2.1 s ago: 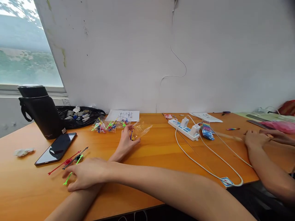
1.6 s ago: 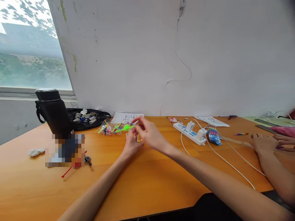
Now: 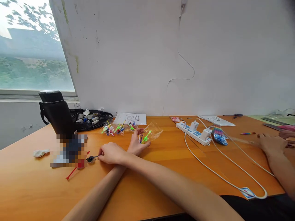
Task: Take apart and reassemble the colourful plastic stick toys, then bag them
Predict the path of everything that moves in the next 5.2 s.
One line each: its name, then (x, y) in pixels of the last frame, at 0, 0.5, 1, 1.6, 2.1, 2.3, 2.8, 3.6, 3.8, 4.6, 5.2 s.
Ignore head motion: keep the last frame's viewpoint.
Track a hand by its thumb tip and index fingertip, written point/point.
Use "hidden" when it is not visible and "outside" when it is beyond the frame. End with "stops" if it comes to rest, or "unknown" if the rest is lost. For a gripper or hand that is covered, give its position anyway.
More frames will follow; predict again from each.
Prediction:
green plastic arrow toy: (146, 138) (146, 138) (147, 137) (146, 139) (146, 139) (149, 137) (151, 135) (147, 136) (146, 137) hidden hidden
black plastic arrow toy: (91, 159) (140, 120) (152, 131) (149, 133) (146, 136) (148, 138) (152, 140) (148, 139) (147, 138) hidden hidden
red plastic arrow toy: (80, 165) (80, 165) (80, 165) (80, 165) (80, 165) (80, 165) (80, 165) (80, 165) (80, 165) (159, 118) (155, 132)
right hand: (100, 157)/(100, 158) (148, 118)/(146, 121) (156, 125)/(156, 128) (154, 129)/(153, 132) (150, 129)/(147, 128) (154, 126)/(151, 127) (161, 121)/(159, 123) (88, 159)/(89, 148) (84, 159)/(85, 157) (167, 111)/(165, 111) (161, 124)/(158, 124)

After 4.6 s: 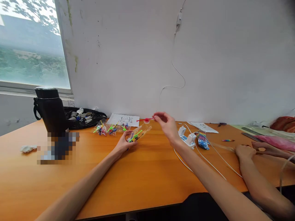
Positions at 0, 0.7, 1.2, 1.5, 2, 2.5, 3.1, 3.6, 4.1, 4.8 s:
clear plastic bag of stick toys: (138, 134) (137, 137) (138, 132) (139, 132) (148, 151) (141, 151) (140, 151) (142, 147) (142, 145) (149, 130)
red plastic arrow toy: (147, 120) (143, 133) (138, 136) (138, 135) hidden hidden hidden hidden hidden hidden
left hand: (137, 142)/(133, 132) (140, 144)/(137, 133) (139, 139)/(134, 130) (139, 137)/(135, 129) (141, 142)/(143, 134) (140, 139)/(139, 137) (138, 135)/(138, 135) (134, 134)/(136, 132) (137, 132)/(136, 131) (135, 142)/(137, 141)
right hand: (155, 115)/(154, 114) (150, 126)/(147, 126) (146, 124)/(147, 123) (149, 126)/(149, 127) (148, 134)/(146, 135) (151, 132)/(150, 132) (148, 135)/(147, 137) (151, 134)/(148, 136) (145, 137)/(147, 132) (145, 139)/(145, 136)

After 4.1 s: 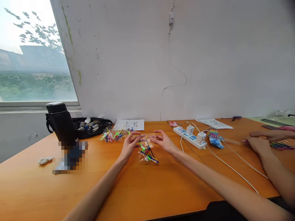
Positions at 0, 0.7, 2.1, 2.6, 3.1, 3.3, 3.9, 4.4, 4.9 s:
clear plastic bag of stick toys: (147, 150) (154, 133) (168, 130) (168, 133) stops
left hand: (141, 136)/(140, 135) (142, 147)/(143, 145) (142, 152)/(147, 150) (142, 152)/(147, 149) (142, 152)/(147, 150) (142, 152)/(147, 149) (132, 142)/(136, 139) (129, 144)/(129, 137) (128, 144)/(128, 137)
right hand: (150, 141)/(152, 136) (150, 143)/(151, 140) (168, 133)/(169, 132) (168, 134)/(170, 133) (170, 133)/(176, 129) (173, 132)/(180, 127) (158, 146)/(156, 148) stops

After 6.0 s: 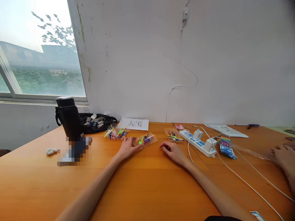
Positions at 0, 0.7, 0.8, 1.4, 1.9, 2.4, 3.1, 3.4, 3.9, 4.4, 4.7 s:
clear plastic bag: (145, 140) (144, 139) (144, 138) (139, 133) (128, 125) (116, 136) (109, 143) (112, 145) stops
green plastic arrow toy: (142, 142) (140, 143) (140, 141) (143, 147) (143, 147) (143, 147) (143, 147) (146, 149) (149, 156) (147, 155) (152, 159)
black plastic arrow toy: hidden hidden hidden (151, 150) (151, 150) (151, 150) (151, 150) (151, 149) (152, 155) (157, 150) (161, 143)
blue plastic arrow toy: (147, 141) (149, 150) (148, 149) (157, 165) stops
white plastic arrow toy: hidden (154, 151) (152, 149) (157, 159) stops
red plastic arrow toy: hidden (149, 147) (148, 146) (152, 157) stops
left hand: (141, 145)/(137, 140) (139, 139)/(140, 131) (138, 136)/(139, 128) (132, 127)/(132, 124) (116, 124)/(115, 120) (108, 136)/(105, 130) (124, 145)/(126, 140) (147, 147)/(148, 147) (148, 154)/(151, 155) (146, 151)/(149, 152) (150, 159)/(153, 160)
right hand: (163, 147)/(160, 149) (163, 144)/(160, 144) (161, 146)/(157, 145) (158, 151)/(156, 150) (158, 150)/(156, 150) (157, 151)/(154, 152) (159, 150)/(156, 147) (159, 151)/(154, 148) (156, 155)/(156, 157) (160, 147)/(161, 151) (164, 141)/(164, 144)

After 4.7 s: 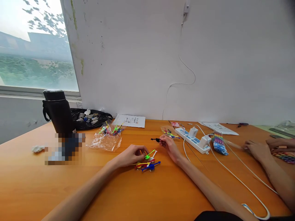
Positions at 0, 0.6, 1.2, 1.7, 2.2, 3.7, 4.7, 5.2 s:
green plastic arrow toy: (148, 157) (149, 163) stops
black plastic arrow toy: (157, 140) (147, 141) (147, 143) (149, 147) (151, 147) (151, 142) (139, 142) (141, 140)
left hand: (146, 156)/(149, 157) (147, 145)/(149, 141) (146, 144)/(146, 143) (149, 147)/(148, 148) (151, 148)/(150, 149) (143, 145)/(143, 150) (138, 136)/(141, 142) (138, 136)/(142, 144)
right hand: (160, 138)/(161, 141) (153, 144)/(150, 145) (151, 149)/(148, 141) (153, 149)/(148, 146) (152, 148)/(151, 148) (152, 142)/(152, 142) (143, 143)/(141, 138) (144, 145)/(146, 142)

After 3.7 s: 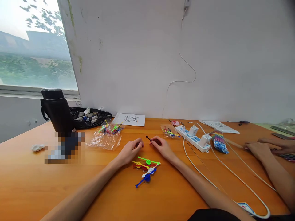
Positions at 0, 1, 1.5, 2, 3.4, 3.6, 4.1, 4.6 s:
green plastic arrow toy: (148, 161) (148, 161) (148, 161) (148, 160) (145, 145) (147, 145) (148, 148) (148, 148)
black plastic arrow toy: (150, 140) (138, 140) (140, 138) (146, 138) stops
black round toy base: hidden hidden (145, 138) (159, 144) (164, 143) stops
left hand: (143, 143)/(142, 147) (137, 134)/(140, 140) (137, 134)/(142, 141) (148, 156)/(150, 157) (146, 141)/(143, 142) (147, 141)/(147, 142) (148, 143)/(148, 149) (149, 144)/(150, 149)
right hand: (152, 140)/(151, 140) (142, 141)/(140, 136) (144, 142)/(146, 140) (158, 144)/(162, 146) (146, 146)/(143, 138) (147, 146)/(145, 139) (149, 143)/(146, 145) (150, 144)/(148, 147)

